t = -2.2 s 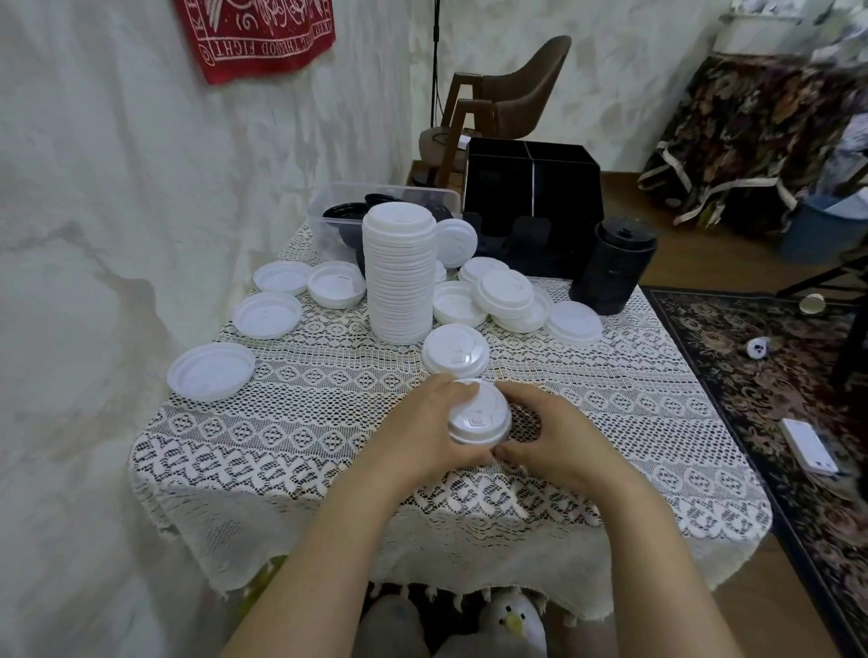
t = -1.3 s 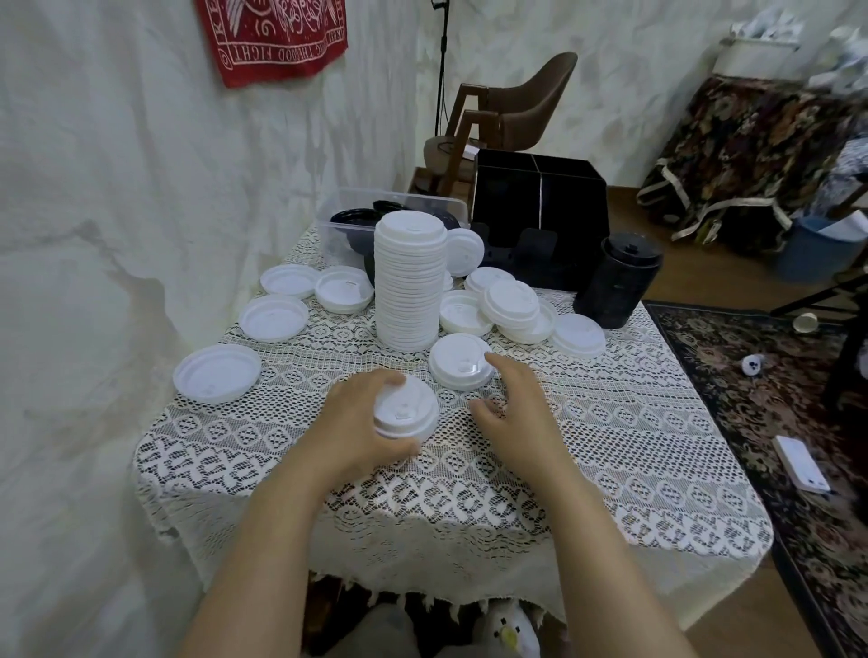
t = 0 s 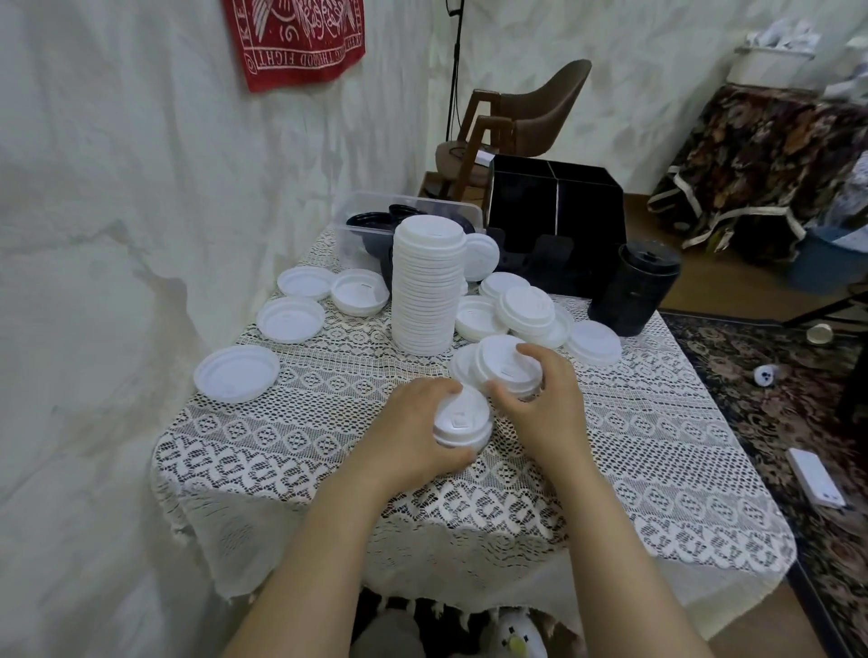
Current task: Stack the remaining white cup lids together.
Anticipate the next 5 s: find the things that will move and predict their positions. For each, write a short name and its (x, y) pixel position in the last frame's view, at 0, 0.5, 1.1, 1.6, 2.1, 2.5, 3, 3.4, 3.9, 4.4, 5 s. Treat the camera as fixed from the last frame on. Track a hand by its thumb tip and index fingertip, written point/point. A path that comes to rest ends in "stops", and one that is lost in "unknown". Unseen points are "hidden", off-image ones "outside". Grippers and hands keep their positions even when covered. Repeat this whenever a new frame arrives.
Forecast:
white cup lid: (509, 365) (456, 397) hidden hidden hidden hidden hidden hidden hidden hidden hidden
white cup lid: (236, 373) (236, 373) (236, 373) (264, 358) (360, 381) (368, 383) (451, 389) (453, 402) (455, 404) (453, 405) hidden
left hand: (481, 452)/(459, 374) (454, 454)/(427, 345) (373, 388)/(372, 344) (270, 370)/(280, 375) (318, 380)/(314, 359) (384, 403)/(346, 342) (480, 411)/(432, 346) (480, 431)/(436, 362) (479, 439)/(439, 367) (474, 434)/(445, 367) (471, 440)/(438, 364)
right hand: (489, 383)/(516, 344) (441, 430)/(460, 371) (443, 441)/(455, 381) (440, 443)/(453, 381) (442, 442)/(453, 380) (439, 445)/(454, 385) (453, 447)/(479, 359) (459, 447)/(470, 375) (493, 434)/(461, 384) (477, 424)/(472, 393) (503, 379)/(509, 341)

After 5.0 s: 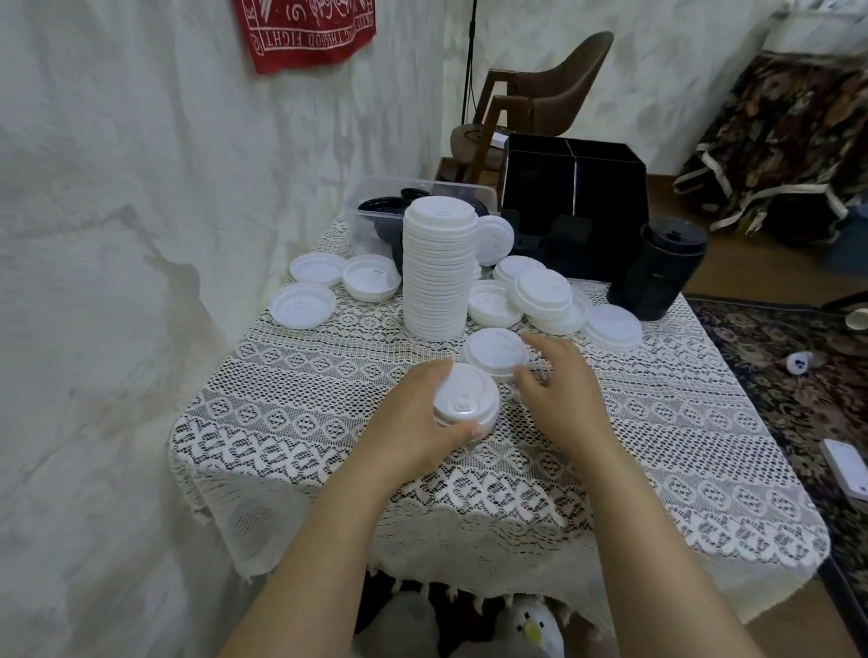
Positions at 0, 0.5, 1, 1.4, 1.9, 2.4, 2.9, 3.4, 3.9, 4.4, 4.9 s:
white cup lid: (495, 353) (509, 359) (531, 375) (535, 368) (463, 383) hidden hidden hidden hidden hidden hidden
white cup lid: (302, 305) (302, 305) (302, 305) (302, 305) (302, 305) (302, 305) (302, 305) (301, 299) (362, 335) (378, 402) (391, 369)
left hand: (482, 425)/(449, 348) (486, 423)/(452, 348) (486, 423)/(451, 346) (483, 433)/(449, 351) (484, 441)/(428, 333) (442, 410)/(440, 350) (436, 415)/(440, 365) (330, 331)/(323, 305) (336, 315)/(342, 304) (364, 355)/(346, 324) (403, 400)/(381, 318)
right hand: (516, 363)/(523, 325) (496, 380)/(511, 369) (516, 401)/(538, 377) (520, 393)/(536, 352) (451, 418)/(462, 364) (447, 429)/(458, 368) (447, 434)/(458, 370) (450, 433)/(456, 372) (450, 431)/(456, 371) (448, 430)/(456, 370) (450, 432)/(461, 365)

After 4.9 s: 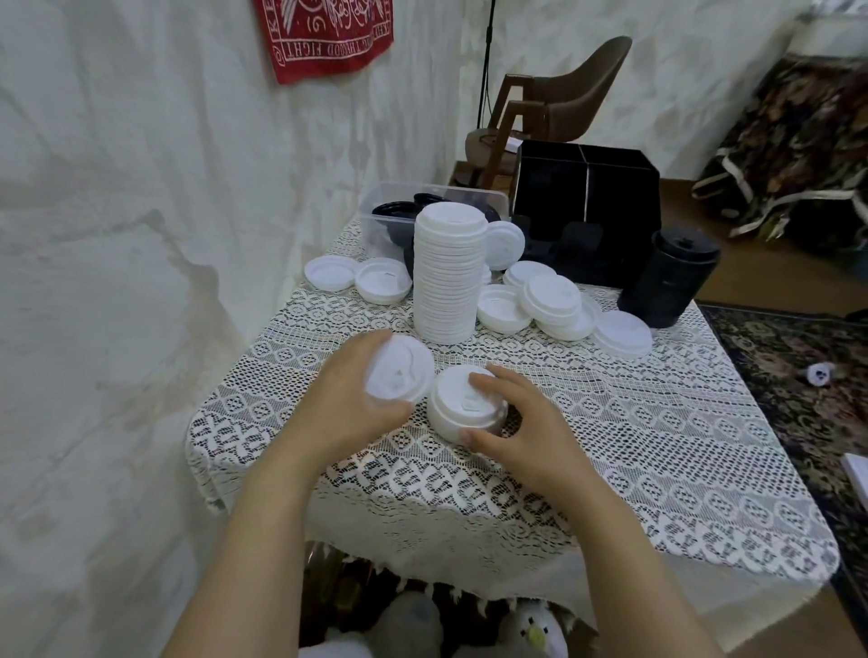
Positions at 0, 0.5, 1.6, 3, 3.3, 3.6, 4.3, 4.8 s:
white cup lid: (400, 370) (469, 383) (470, 393) hidden hidden hidden hidden hidden
white cup lid: hidden hidden hidden hidden (548, 353) (548, 355) (565, 375) (548, 384)
white cup lid: (502, 309) (502, 309) (502, 309) (527, 319) (547, 366) (542, 367) hidden hidden
left hand: (411, 401)/(391, 321) (471, 425)/(476, 346) (468, 423)/(479, 360) (475, 423)/(481, 359) stops
right hand: (456, 434)/(469, 368) (459, 438)/(491, 350) (472, 412)/(489, 354) (547, 317)/(539, 326) (581, 365)/(576, 368) (538, 379)/(560, 319) (526, 373)/(603, 347) (531, 416)/(566, 339)

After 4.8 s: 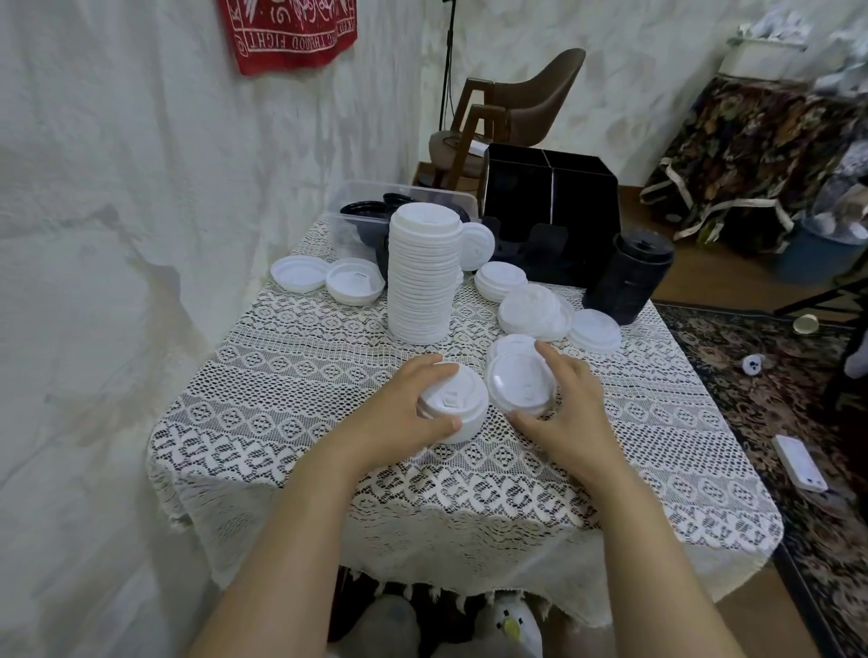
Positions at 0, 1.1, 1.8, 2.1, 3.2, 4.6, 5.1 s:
white cup lid: (522, 381) (448, 387) hidden hidden hidden hidden hidden
white cup lid: hidden hidden hidden hidden (355, 352) (380, 341) (443, 375)
white cup lid: (354, 281) (354, 281) (354, 281) (354, 281) (357, 371) hidden hidden
left hand: (460, 421)/(461, 359) (451, 438)/(434, 346) (421, 398)/(424, 344) (365, 335)/(366, 300) (326, 362)/(318, 352) (398, 357)/(353, 304) (477, 388)/(420, 332)
right hand: (507, 413)/(538, 337) (437, 417)/(444, 353) (439, 426)/(446, 361) (438, 426)/(444, 361) (431, 424)/(439, 360) (431, 425)/(440, 360) (441, 429)/(448, 352)

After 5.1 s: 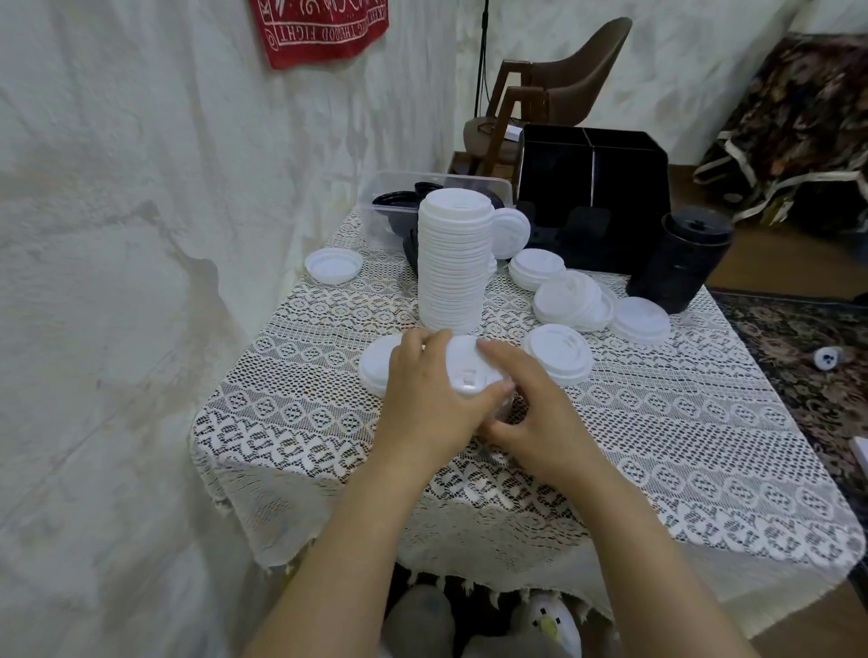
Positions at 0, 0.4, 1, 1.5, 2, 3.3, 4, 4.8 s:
white cup lid: (557, 351) (557, 351) (557, 351) (549, 351) (552, 367) (519, 361) (476, 373) hidden
white cup lid: (384, 362) (384, 362) (384, 362) (384, 362) (384, 362) (384, 362) (384, 362) (403, 366)
left hand: (509, 380)/(449, 322) (480, 404)/(452, 331) (476, 413)/(449, 337) (474, 410)/(449, 337) (479, 408)/(454, 337) (480, 423)/(456, 339) (423, 375)/(414, 315) (423, 390)/(393, 316)
right hand: (471, 422)/(479, 342) (460, 414)/(480, 342) (473, 409)/(479, 343) (539, 380)/(550, 325) (532, 385)/(558, 342) (496, 393)/(515, 332) (457, 412)/(469, 354) (456, 416)/(464, 356)

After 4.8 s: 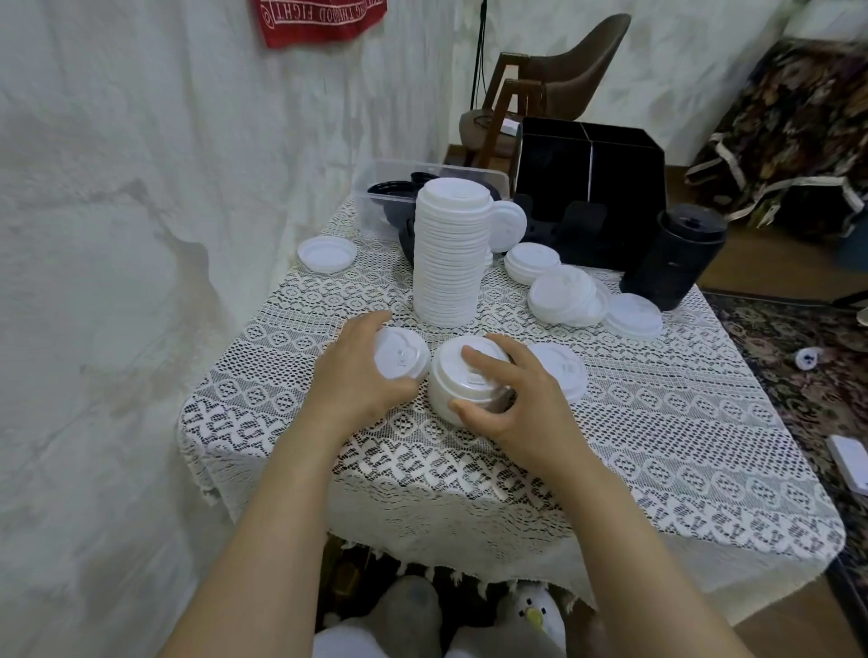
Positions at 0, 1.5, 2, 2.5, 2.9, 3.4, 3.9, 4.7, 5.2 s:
white cup lid: (400, 355) (443, 336) (453, 326) (473, 349) (478, 346) (480, 349) (487, 361) hidden hidden
white cup lid: hidden (462, 338) (525, 306) (636, 357) (641, 365) stops
left hand: (417, 382)/(388, 306) (464, 371)/(455, 290) (472, 368)/(465, 285) (486, 394)/(482, 308) (482, 388)/(480, 309) (480, 392)/(472, 305) (490, 392)/(479, 325) (487, 401)/(467, 322) (492, 403)/(468, 323)
right hand: (451, 408)/(459, 348) (479, 342)/(461, 339) (552, 327)/(534, 332) (667, 387)/(655, 393) (665, 349)/(651, 325) (492, 377)/(497, 317) (495, 391)/(496, 338) (550, 395)/(557, 322) (532, 398)/(554, 334)

